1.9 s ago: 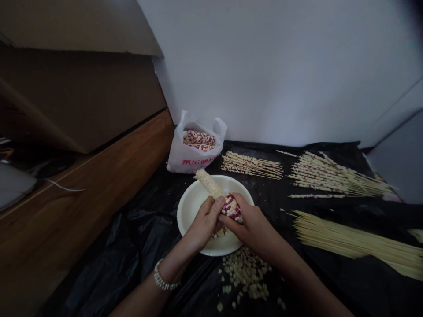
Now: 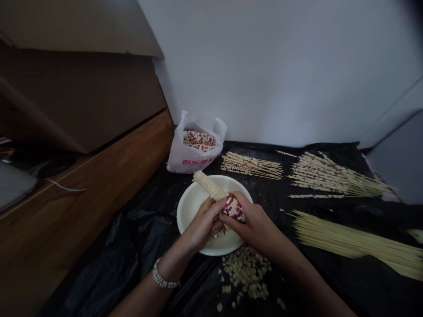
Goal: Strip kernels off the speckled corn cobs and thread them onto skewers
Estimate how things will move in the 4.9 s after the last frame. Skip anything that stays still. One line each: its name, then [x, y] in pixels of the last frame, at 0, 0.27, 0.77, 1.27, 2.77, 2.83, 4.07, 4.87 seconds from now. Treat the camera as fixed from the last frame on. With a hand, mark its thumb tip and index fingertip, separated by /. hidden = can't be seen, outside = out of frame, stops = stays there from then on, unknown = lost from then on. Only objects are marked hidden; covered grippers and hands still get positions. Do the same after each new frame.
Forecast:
left hand: [229, 199]/[227, 203] [231, 203]/[225, 207] [225, 200]/[221, 208] [222, 194]/[224, 206] [225, 196]/[226, 205] [224, 196]/[225, 206] [226, 196]/[222, 206] [216, 191]/[220, 208]
right hand: [222, 216]/[223, 203] [224, 217]/[224, 205] [225, 212]/[226, 199] [222, 213]/[222, 201] [221, 213]/[223, 209] [221, 214]/[223, 210] [223, 212]/[224, 208] [225, 210]/[225, 194]

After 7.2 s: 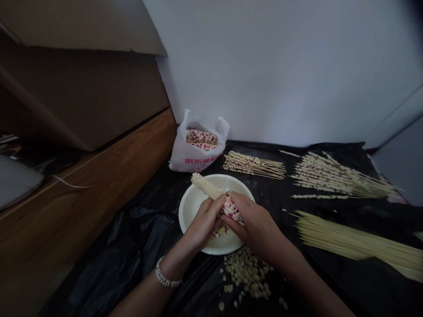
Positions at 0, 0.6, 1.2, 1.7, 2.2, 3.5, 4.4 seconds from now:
left hand: [224, 196]/[225, 207] [227, 199]/[226, 206] [225, 195]/[229, 205] [224, 195]/[227, 207] [230, 198]/[229, 211] [229, 208]/[227, 211] [225, 195]/[225, 207]
right hand: [224, 215]/[223, 197] [224, 213]/[227, 204] [224, 212]/[230, 210] [223, 216]/[232, 213] [225, 220]/[232, 214] [224, 224]/[236, 217] [221, 213]/[221, 199]

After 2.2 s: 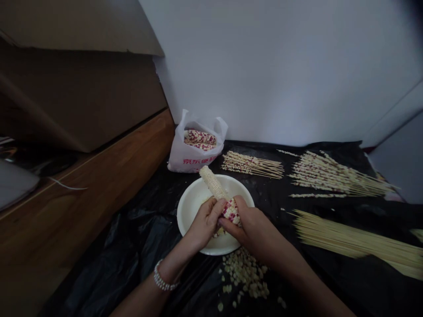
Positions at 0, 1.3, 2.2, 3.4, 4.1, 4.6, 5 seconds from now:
left hand: [228, 198]/[227, 211] [227, 208]/[225, 211] [222, 195]/[223, 207] [229, 199]/[228, 204] [220, 209]/[223, 204] unknown
right hand: [223, 220]/[229, 214] [222, 224]/[234, 217] [219, 213]/[219, 200] [220, 215]/[224, 208] [218, 220]/[221, 205] [218, 222]/[220, 204] [219, 220]/[221, 208]

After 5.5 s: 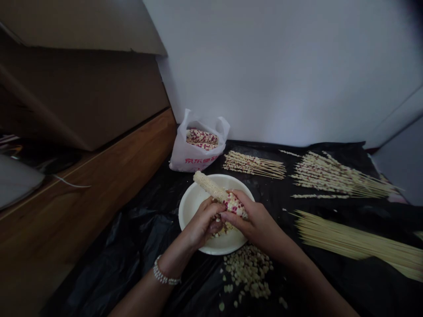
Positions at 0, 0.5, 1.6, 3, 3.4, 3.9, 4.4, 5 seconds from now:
left hand: [227, 207]/[223, 205] [223, 208]/[222, 206] [225, 195]/[223, 206] [226, 193]/[225, 207] [228, 196]/[225, 206] [227, 202]/[222, 206] [225, 194]/[222, 207] [228, 199]/[221, 208]
right hand: [224, 213]/[223, 196] [224, 212]/[222, 193] [224, 214]/[223, 198] [224, 213]/[225, 206] [225, 213]/[225, 205] [225, 213]/[225, 193] [224, 213]/[223, 198] [226, 213]/[224, 201]

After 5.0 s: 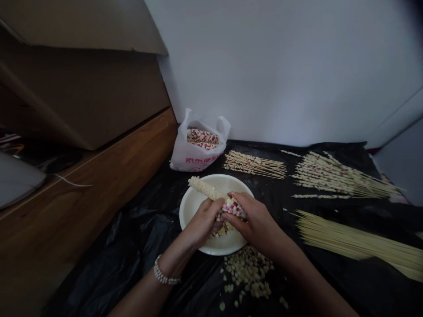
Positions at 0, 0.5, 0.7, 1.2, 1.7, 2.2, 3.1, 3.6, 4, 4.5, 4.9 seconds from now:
left hand: [228, 199]/[222, 207] [226, 198]/[222, 208] [228, 196]/[227, 203] [225, 193]/[226, 204] [225, 200]/[221, 206] [225, 194]/[225, 204] [229, 199]/[230, 202] [228, 198]/[226, 204] [229, 201]/[227, 205] [226, 194]/[228, 202] [224, 199]/[225, 207]
right hand: [226, 213]/[225, 200] [230, 208]/[227, 191] [228, 210]/[225, 192] [226, 211]/[224, 194] [228, 210]/[226, 195] [226, 210]/[225, 198] [225, 215]/[223, 196] [225, 214]/[223, 197] [226, 210]/[224, 200] [225, 212]/[222, 203] [227, 211]/[225, 197]

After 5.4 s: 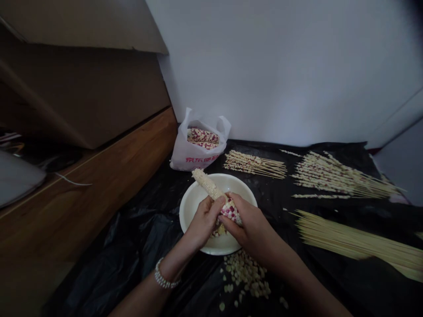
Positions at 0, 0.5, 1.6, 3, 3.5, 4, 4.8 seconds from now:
left hand: [228, 196]/[231, 199] [228, 197]/[229, 199] [218, 193]/[226, 202] [228, 196]/[227, 209] [229, 197]/[226, 211] [226, 194]/[228, 208] [223, 193]/[227, 208]
right hand: [223, 215]/[220, 198] [222, 216]/[221, 194] [223, 214]/[221, 195] [229, 210]/[226, 190] stops

